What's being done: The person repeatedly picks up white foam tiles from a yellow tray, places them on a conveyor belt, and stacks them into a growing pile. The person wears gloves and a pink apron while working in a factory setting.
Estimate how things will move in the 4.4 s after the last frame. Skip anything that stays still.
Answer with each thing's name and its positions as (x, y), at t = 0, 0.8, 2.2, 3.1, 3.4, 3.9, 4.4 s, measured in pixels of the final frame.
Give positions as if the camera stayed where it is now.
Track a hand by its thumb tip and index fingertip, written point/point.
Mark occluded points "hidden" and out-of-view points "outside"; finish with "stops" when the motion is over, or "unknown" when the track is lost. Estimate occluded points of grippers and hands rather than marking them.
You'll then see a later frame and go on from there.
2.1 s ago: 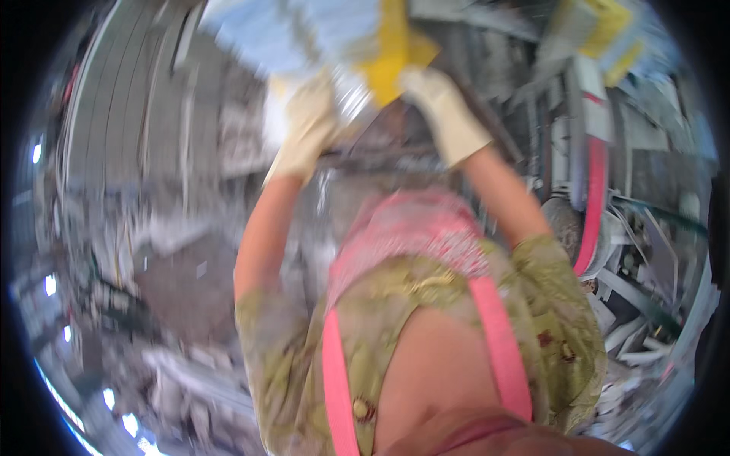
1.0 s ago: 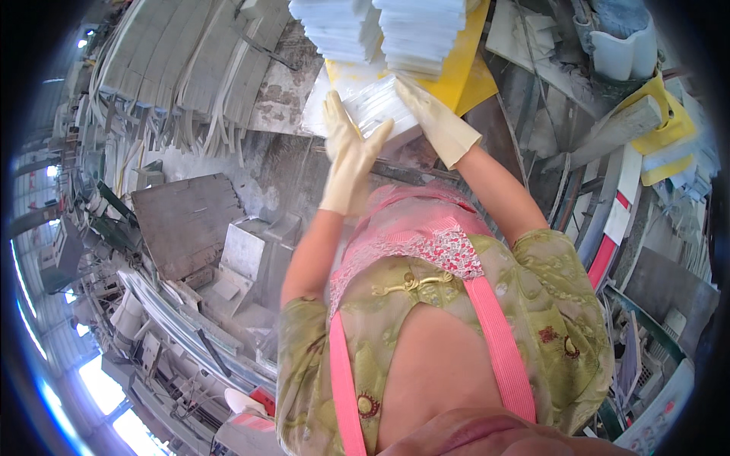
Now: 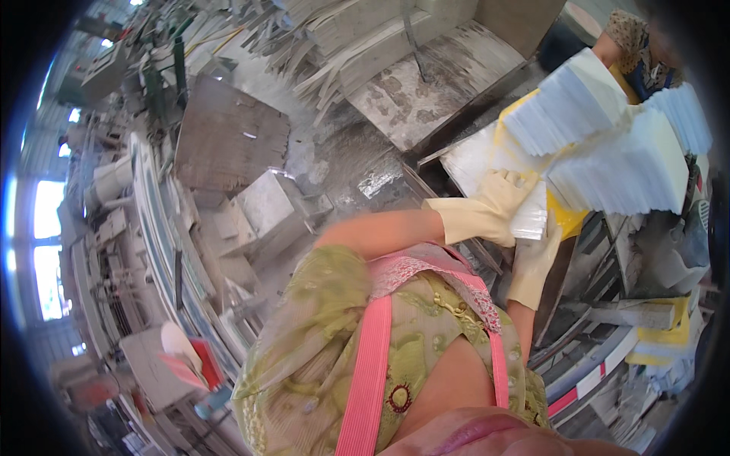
stack of white tiles: (527, 212) (348, 70) (434, 14) (422, 5) (422, 4) (417, 1) (417, 1)
left hand: (505, 240)/(527, 173) (345, 95)/(340, 47) (421, 21)/(447, 16) (407, 13)/(427, 4) (411, 14)/(421, 1) (388, 20)/(379, 23) (385, 9)/(383, 23)
right hand: (550, 221)/(546, 204) (388, 71)/(375, 73) (435, 26)/(443, 25) (430, 6)/(436, 12) (439, 9)/(431, 16) (437, 4)/(434, 11) (431, 11)/(439, 17)

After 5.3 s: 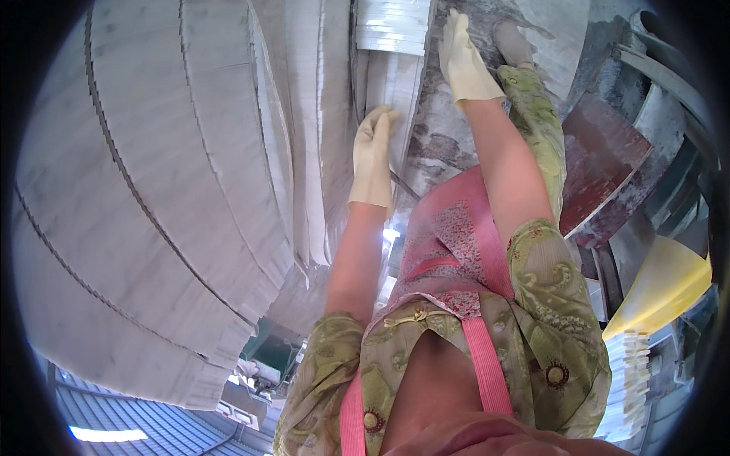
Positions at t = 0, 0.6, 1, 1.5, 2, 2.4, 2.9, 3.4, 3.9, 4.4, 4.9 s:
left hand: (383, 113)/(387, 109) (369, 178)/(364, 165) (370, 174)/(367, 162) (372, 180)/(368, 167) (369, 177)/(363, 163) (352, 145)/(365, 122) (367, 201)/(370, 197) (355, 218)/(357, 209) (394, 231)/(394, 234) (530, 339)/(518, 332) (566, 361)/(560, 357)
right hand: (461, 19)/(442, 13) (391, 37)/(397, 1) (386, 46)/(374, 9) (478, 49)/(491, 25) (461, 51)/(469, 7) (603, 190)/(601, 173) (547, 242)/(550, 230) (523, 274)/(526, 265) (523, 308)/(517, 305) (537, 322)/(529, 317) (544, 340)/(539, 332)

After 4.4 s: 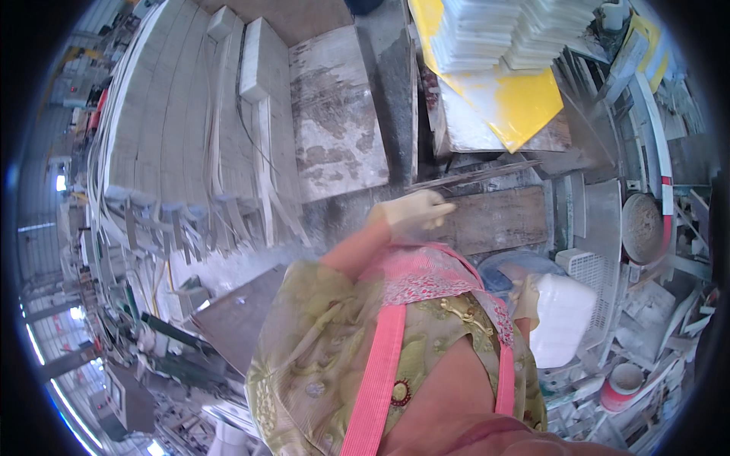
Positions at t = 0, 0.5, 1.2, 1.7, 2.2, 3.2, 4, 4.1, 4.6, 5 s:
small bunch of white square tiles: hidden (670, 206) (670, 206) (671, 210) (667, 186) (619, 124) (522, 121) (519, 116) (493, 99) (492, 119)
left hand: (449, 209)/(437, 222) (560, 214)/(549, 222) (590, 144)/(587, 155) (614, 150)/(613, 156) (614, 144)/(612, 148) (558, 129)/(548, 124) (512, 95)/(501, 88) (508, 94)/(493, 87) (505, 104)/(481, 106) (501, 100)/(473, 100)
right hand: (527, 273)/(515, 280) (553, 281)/(538, 279) (642, 233)/(658, 233) (652, 219)/(663, 207) (644, 195)/(657, 177) (606, 128)/(599, 130) (524, 150)/(525, 109) (523, 145)/(524, 110) (611, 144)/(609, 136) (651, 194)/(661, 176)

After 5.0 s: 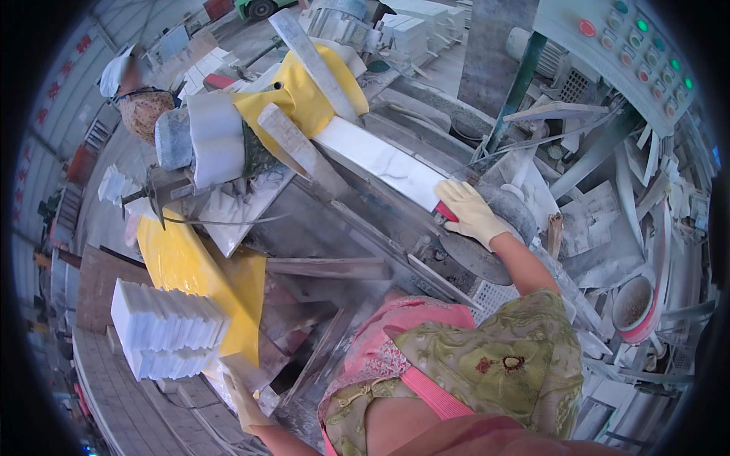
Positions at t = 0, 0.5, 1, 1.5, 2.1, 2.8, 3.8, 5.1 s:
small bunch of white square tiles: (240, 376) (236, 376) (238, 380) (232, 365) (221, 368) (230, 369) (234, 381) (231, 367)
small bunch of white square tiles: (429, 190) (418, 179) (392, 168) (282, 282) (230, 364) hidden hidden hidden
small bunch of white square tiles: hidden hidden hidden hidden (371, 162) (373, 155) (398, 161) (438, 181)
left hand: (227, 367)/(229, 364) (227, 375)/(230, 374) (232, 372)/(232, 369) (229, 363)/(234, 372) (225, 360)/(225, 362) (229, 368)/(219, 373) (233, 376)/(219, 381) (224, 361)/(215, 358)
right hand: (447, 220)/(439, 189) (432, 194)/(419, 169) (408, 177)/(391, 156) (291, 263)/(291, 260) (248, 383)/(233, 364) (368, 167)/(369, 141) (330, 146)/(344, 123) (443, 193)/(434, 174)

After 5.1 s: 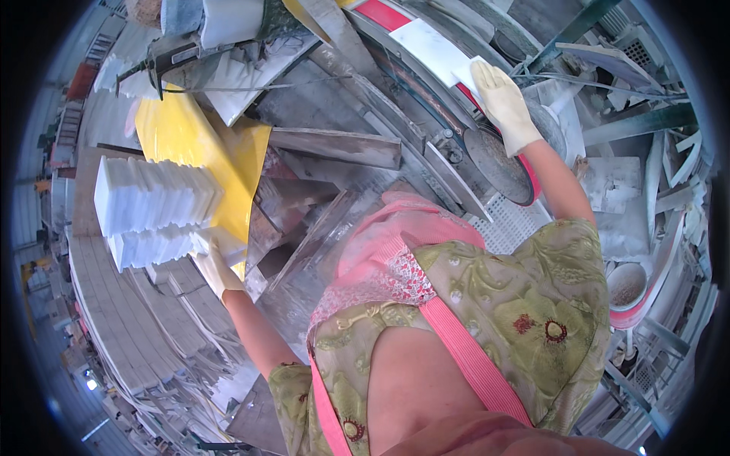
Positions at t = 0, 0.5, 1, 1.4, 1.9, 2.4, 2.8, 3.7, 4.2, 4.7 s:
small bunch of white square tiles: (474, 78) (451, 65) (310, 128) (221, 222) hidden hidden hidden hidden hidden hidden
white square tile: hidden (421, 44) (421, 44) (421, 44) (421, 44) (424, 50) (432, 57) (323, 83) (224, 242) (233, 233)
left hand: (212, 239)/(203, 237) (216, 239)/(199, 243) (219, 225)/(201, 225) (222, 243)/(208, 224) (216, 234)/(201, 242) (214, 236)/(198, 244) (219, 238)/(199, 245) (219, 224)/(195, 228) (225, 226)/(199, 230) (231, 223)/(206, 238)
right hand: (479, 89)/(474, 67) (456, 75)/(443, 49) (298, 131)/(302, 129) (209, 246)/(208, 224) (331, 104)/(329, 108) (423, 73)/(412, 39) (453, 80)/(410, 40) (330, 73)/(332, 67) (221, 236)/(225, 221) (234, 215)/(224, 212)

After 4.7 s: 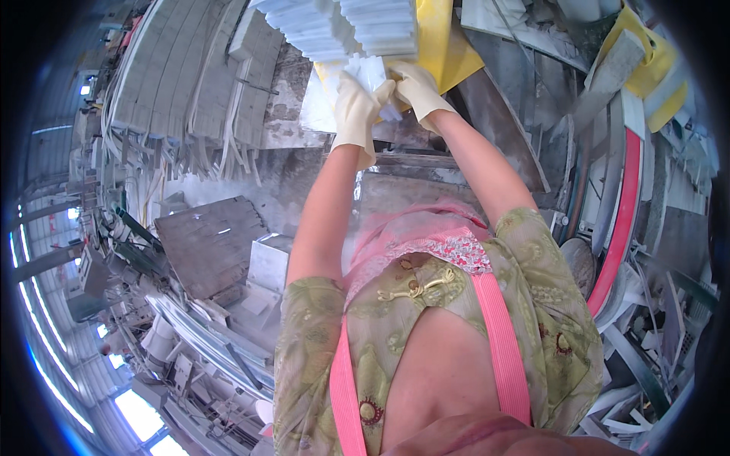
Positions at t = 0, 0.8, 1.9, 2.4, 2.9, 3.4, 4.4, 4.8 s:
small bunch of white square tiles: (365, 78) (365, 73) (359, 75) (365, 86) (370, 86) (359, 86) (346, 95) (355, 89)
small bunch of white square tiles: (633, 113) (631, 113) (626, 110) (625, 171) (629, 181) (642, 155) (629, 122) (627, 183)
left hand: (391, 87)/(349, 70) (392, 83)/(345, 79) (383, 84)/(341, 81) (375, 76)/(345, 64) (382, 77)/(354, 66) (369, 78)/(340, 71) (354, 86)/(314, 82) (364, 79)/(332, 71)
right hand: (396, 83)/(388, 70) (625, 104)/(617, 101) (615, 102)/(631, 103) (615, 145)/(627, 141) (615, 190)/(623, 161) (633, 145)/(640, 135) (619, 146)/(618, 99) (614, 195)/(621, 152)

